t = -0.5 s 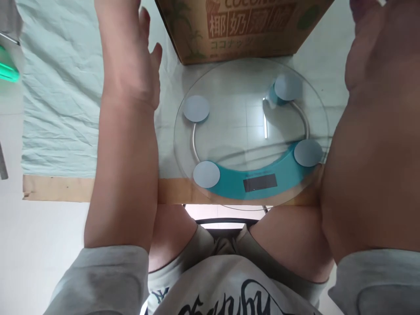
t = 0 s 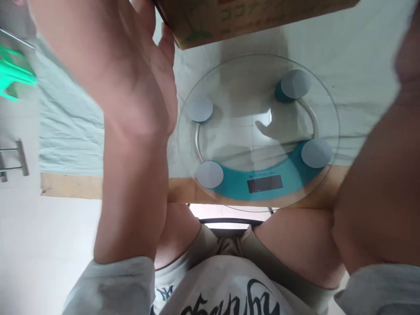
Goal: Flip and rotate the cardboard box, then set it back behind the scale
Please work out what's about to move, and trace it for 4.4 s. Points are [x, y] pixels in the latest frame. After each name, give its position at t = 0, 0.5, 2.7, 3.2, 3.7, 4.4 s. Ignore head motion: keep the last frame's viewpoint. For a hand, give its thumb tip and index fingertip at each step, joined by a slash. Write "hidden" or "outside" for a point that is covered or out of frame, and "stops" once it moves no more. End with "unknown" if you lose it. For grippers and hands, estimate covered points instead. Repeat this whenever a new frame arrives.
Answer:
brown and green cardboard box: [266, 19] [302, 14] hidden hidden outside outside

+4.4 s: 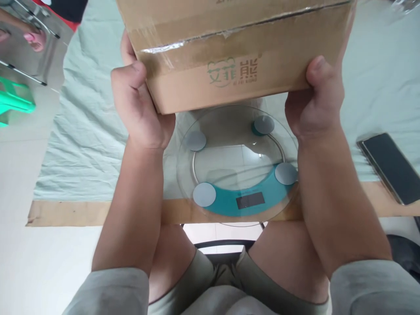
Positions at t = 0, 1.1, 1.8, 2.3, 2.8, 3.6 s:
brown and green cardboard box: [236, 51] [231, 51] [231, 51] [231, 51] [230, 60] [279, 103]
left hand: [138, 65]/[156, 33] [120, 62]/[144, 59] [172, 131]/[156, 143] [165, 99]/[163, 100] [154, 51]/[180, 26] unknown
right hand: [318, 74]/outside [319, 59]/[315, 32] [306, 122]/[324, 134] [299, 102]/[304, 95] [275, 97]/[295, 31] [373, 155]/[415, 39]

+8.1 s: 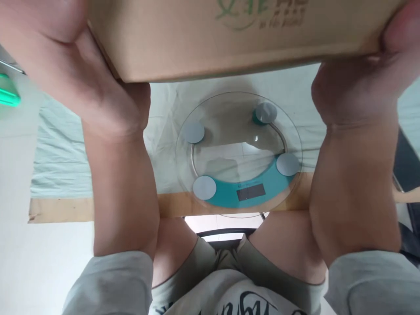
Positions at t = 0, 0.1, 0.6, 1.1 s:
brown and green cardboard box: [243, 37] [240, 34] [229, 25] [222, 30]

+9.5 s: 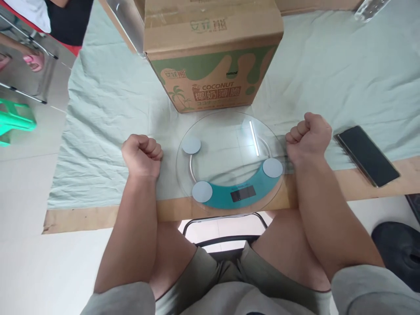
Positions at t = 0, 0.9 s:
left hand: [152, 140]/[132, 153] [168, 141]/[151, 156]

